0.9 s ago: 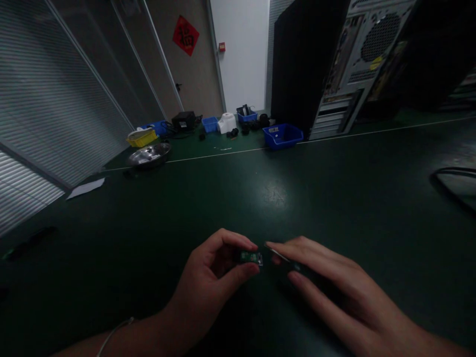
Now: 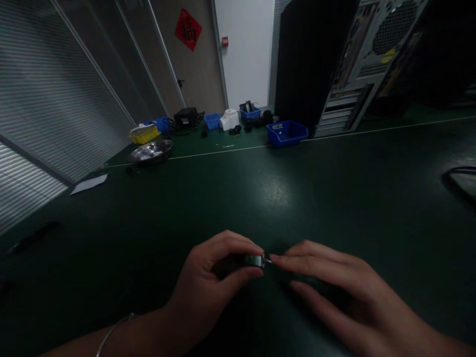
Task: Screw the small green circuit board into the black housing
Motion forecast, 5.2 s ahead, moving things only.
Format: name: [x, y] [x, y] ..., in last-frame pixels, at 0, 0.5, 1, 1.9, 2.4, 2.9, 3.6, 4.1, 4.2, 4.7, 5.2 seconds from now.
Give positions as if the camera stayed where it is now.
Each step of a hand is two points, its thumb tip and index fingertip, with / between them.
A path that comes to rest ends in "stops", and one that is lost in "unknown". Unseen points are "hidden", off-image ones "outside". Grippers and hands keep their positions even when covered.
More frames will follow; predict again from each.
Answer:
green-handled screwdriver: [303, 279] [308, 282] [308, 274] [308, 275] [311, 276] [313, 282] [315, 263] [313, 270] [316, 271] [311, 290] [331, 287]
left hand: [262, 270]/[263, 256] [266, 276]/[267, 261] [261, 264]/[260, 249] [253, 263]/[266, 244] [256, 270]/[274, 249] [265, 268]/[276, 256] [285, 321]/[300, 316] [287, 323]/[280, 300] [296, 346]/[281, 300] outside/[288, 319] [275, 324]/[281, 273]
right hand: [298, 287]/[267, 261] [298, 291]/[273, 264] [299, 286]/[274, 257] [302, 287]/[275, 261] [303, 284]/[273, 259] [304, 292]/[278, 264] [300, 269]/[280, 245] [315, 288]/[284, 261] [318, 291]/[286, 264] [319, 311]/[296, 297] [309, 307]/[309, 288]

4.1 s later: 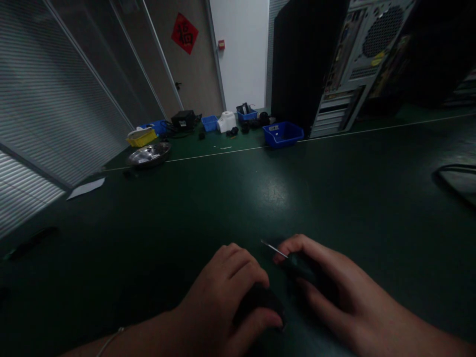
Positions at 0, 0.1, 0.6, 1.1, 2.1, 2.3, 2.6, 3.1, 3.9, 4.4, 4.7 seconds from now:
green-handled screwdriver: [301, 267] [304, 268] [300, 286] [316, 282] [311, 297] [311, 294] [311, 296] [308, 287] [309, 286] [302, 275] [301, 277]
small black housing: hidden hidden hidden [272, 291] [272, 294] [274, 290] [269, 283] [264, 280] [266, 283] [255, 259] [252, 258]
small green circuit board: hidden hidden hidden [286, 289] [279, 297] [280, 292] [269, 284] [262, 283] [256, 270] [253, 261] [252, 259]
left hand: [276, 318]/[271, 296] [285, 339]/[272, 296] [286, 355]/[279, 315] [266, 320]/[271, 271] [268, 327]/[277, 273] [277, 321]/[275, 262] [274, 296]/[273, 270] [268, 299]/[270, 271] [268, 291]/[283, 281] [251, 257]/[267, 254] [257, 271]/[266, 252]
right hand: [303, 284]/[274, 260] [306, 287]/[276, 262] [308, 306]/[286, 293] [296, 302]/[295, 283] [299, 307]/[286, 297] [296, 307]/[287, 298] [297, 310]/[284, 299] [294, 299]/[289, 293] [297, 297]/[289, 292] [294, 292]/[265, 262] [291, 284]/[263, 259]

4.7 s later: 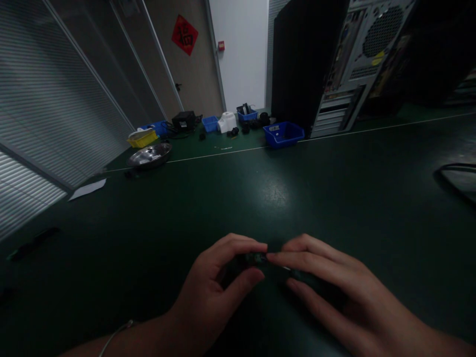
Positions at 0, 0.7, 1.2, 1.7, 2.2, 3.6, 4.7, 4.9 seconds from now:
small black housing: [255, 258] [260, 264] [254, 257] [246, 252] [251, 258] [254, 260] [259, 256] [257, 263]
small green circuit board: [255, 259] [260, 264] [254, 258] [246, 252] [252, 260] [252, 261] [254, 254] [254, 264]
left hand: [259, 270]/[269, 252] [265, 271]/[270, 257] [262, 267]/[265, 249] [251, 255]/[261, 240] [259, 267]/[252, 252] [259, 267]/[266, 251] [264, 277]/[257, 232] [259, 272]/[261, 259]

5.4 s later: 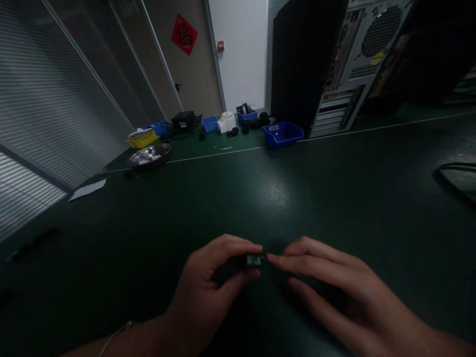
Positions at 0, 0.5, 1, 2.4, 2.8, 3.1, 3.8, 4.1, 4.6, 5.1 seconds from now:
green-handled screwdriver: [305, 280] [306, 282] [308, 271] [314, 267] [321, 271] [322, 274] [313, 282] [312, 284] [307, 282] [306, 292]
small black housing: hidden hidden hidden [274, 283] [273, 279] [269, 278] [274, 284] [276, 289] [276, 289] [279, 296]
small green circuit board: hidden hidden hidden [289, 281] [289, 281] [289, 284] [281, 284] [280, 294] hidden hidden
left hand: [255, 269]/[264, 252] [262, 279]/[267, 263] [272, 306]/[285, 316] [275, 311]/[276, 268] [272, 305]/[280, 264] [271, 302]/[278, 265] [277, 288]/[282, 278] [280, 305]/[285, 286] [277, 299]/[275, 282] [282, 309]/[279, 293]
right hand: [297, 288]/[265, 267] [296, 289]/[264, 268] [300, 280]/[278, 255] [295, 273]/[285, 272] [295, 277]/[288, 275] [296, 277]/[292, 280] [293, 294]/[285, 289] [291, 294]/[285, 292] [290, 290]/[286, 288] [302, 314]/[287, 302]

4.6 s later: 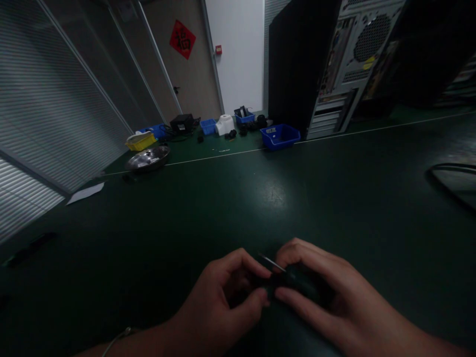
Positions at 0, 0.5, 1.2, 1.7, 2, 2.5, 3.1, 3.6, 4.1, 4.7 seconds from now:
green-handled screwdriver: [297, 279] [297, 288] [301, 277] [296, 275] [295, 277] [298, 279] [298, 278] [298, 281] stops
small black housing: [269, 287] [272, 293] [253, 264] [247, 257] [249, 261] [252, 262] [256, 253] [249, 261] [247, 260] [253, 266]
small green circuit board: hidden hidden [255, 264] [247, 257] [249, 262] [250, 261] [255, 257] [253, 265] [247, 261] [253, 267]
left hand: [270, 295]/[269, 280] [274, 305]/[272, 290] [260, 271]/[259, 261] [255, 265]/[253, 254] [256, 269]/[255, 257] [261, 272]/[258, 257] [249, 255]/[253, 252] [262, 276]/[249, 254] [257, 272]/[254, 260] [262, 277]/[259, 264]
right hand: [282, 287]/[278, 285] [294, 309]/[279, 298] [293, 286]/[275, 256] [290, 287]/[264, 265] [287, 286]/[262, 271] [289, 289]/[267, 268] [292, 290]/[269, 260] [292, 290]/[265, 268] [290, 287]/[262, 273] [292, 292]/[265, 280]

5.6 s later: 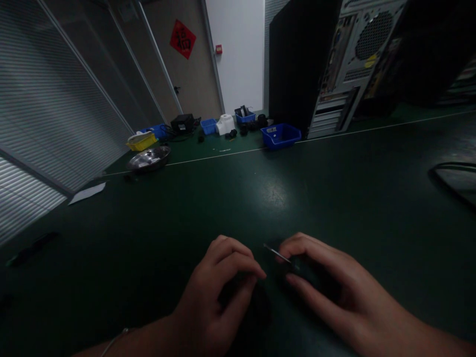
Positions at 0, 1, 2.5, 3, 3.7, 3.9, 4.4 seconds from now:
green-handled screwdriver: [301, 269] [305, 279] [320, 298] [319, 301] [315, 290] [314, 288] [305, 280]
small black housing: hidden hidden [271, 296] [272, 295] [268, 281] [267, 281] [259, 260]
small green circuit board: hidden [285, 283] [283, 299] [281, 296] [267, 284] [266, 288] [258, 264]
left hand: [250, 278]/[267, 281] [280, 334]/[260, 271] [295, 349]/[279, 284] outside/[281, 283] [269, 288]/[275, 265] [271, 297]/[279, 271] [256, 268]/[264, 258]
right hand: [293, 274]/[281, 270] [297, 288]/[288, 281] [299, 310]/[301, 308] [298, 305]/[295, 307] [294, 301]/[295, 298] [296, 301]/[297, 297] [296, 290]/[275, 272]

